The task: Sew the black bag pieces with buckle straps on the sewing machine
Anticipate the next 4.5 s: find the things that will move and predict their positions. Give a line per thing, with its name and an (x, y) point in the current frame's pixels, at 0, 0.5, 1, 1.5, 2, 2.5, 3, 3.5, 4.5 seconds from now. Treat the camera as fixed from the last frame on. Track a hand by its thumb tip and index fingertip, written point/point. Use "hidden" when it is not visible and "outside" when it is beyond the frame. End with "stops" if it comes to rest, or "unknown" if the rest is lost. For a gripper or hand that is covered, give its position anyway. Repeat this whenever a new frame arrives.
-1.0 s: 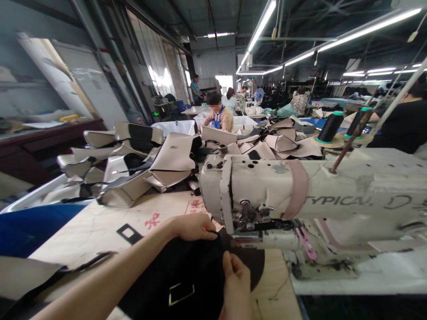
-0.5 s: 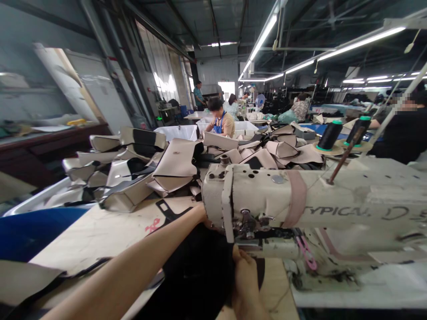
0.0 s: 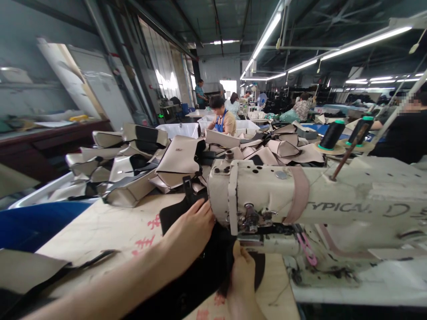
black and beige bag piece with buckle strap: (187, 267) (177, 263) (178, 250) (177, 250) (175, 251) (177, 252) (177, 248) (177, 251) (176, 255)
left hand: (218, 227)/(217, 230) (232, 234)/(224, 237) (224, 232)/(227, 238) (223, 231)/(227, 235) (224, 231)/(226, 235) (225, 230)/(226, 235) (224, 229)/(226, 232) (224, 230)/(225, 234) (225, 230)/(225, 237)
right hand: (236, 238)/(228, 246) (236, 241)/(229, 247) (237, 241)/(230, 252) (236, 239)/(231, 252) (236, 240)/(233, 255) (237, 239)/(235, 257) (279, 249)/(279, 252) (372, 289)/(383, 267) (234, 249)/(240, 267)

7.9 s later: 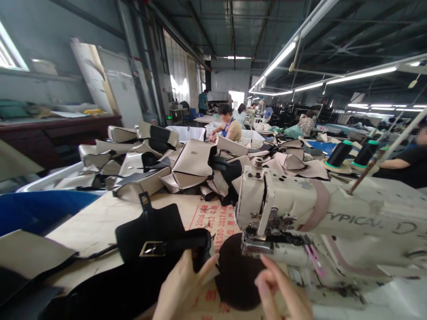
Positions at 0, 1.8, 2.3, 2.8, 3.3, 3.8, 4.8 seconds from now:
black and beige bag piece with buckle strap: (141, 271) hidden outside outside (244, 310) (241, 304) outside

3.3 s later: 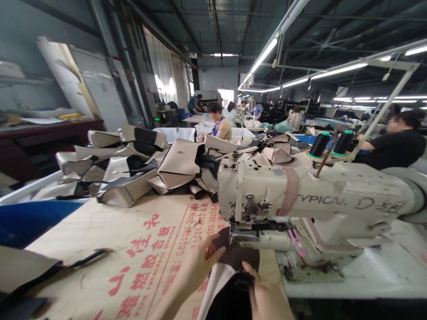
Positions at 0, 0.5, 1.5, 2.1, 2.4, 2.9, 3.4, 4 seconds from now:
black and beige bag piece with buckle strap: (228, 298) (226, 292) outside outside outside outside outside outside
left hand: (219, 251)/(222, 244) (220, 238)/(222, 230) (221, 288)/(234, 285) (231, 282)/(222, 305) (233, 277)/(218, 295) (231, 282)/(222, 296) (210, 316)/(233, 287) (219, 294)/(230, 293)
right hand: (255, 288)/(242, 263) (250, 292)/(239, 263) (241, 289)/(227, 281) (241, 305)/(242, 315) (246, 301)/(237, 293) (245, 300)/(232, 293) (243, 299)/(234, 298) (241, 293)/(232, 292)

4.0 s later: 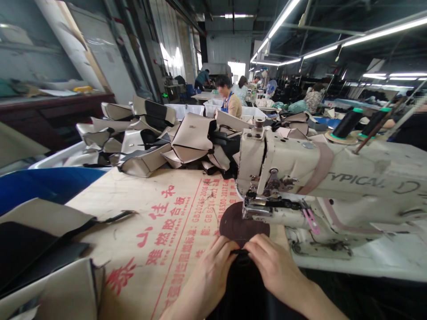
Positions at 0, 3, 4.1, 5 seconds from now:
black and beige bag piece with buckle strap: (244, 289) (210, 236) (208, 237) (208, 238)
left hand: (233, 255)/(243, 255) (241, 200)/(237, 199) stops
right hand: (253, 256)/(244, 254) (245, 207)/(239, 212) stops

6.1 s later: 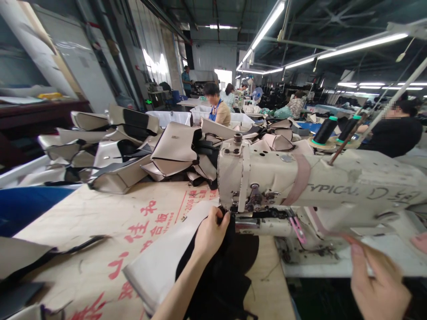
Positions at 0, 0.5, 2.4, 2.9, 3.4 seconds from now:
black and beige bag piece with buckle strap: (193, 267) (194, 261) (196, 252) (202, 250) (183, 276)
left hand: (228, 214)/(221, 218) (226, 213)/(221, 217) (223, 217)/(223, 213) (222, 225)/(227, 213) (191, 281)/(183, 272)
right hand: (348, 251)/(344, 240) (234, 229)/(231, 242) unknown

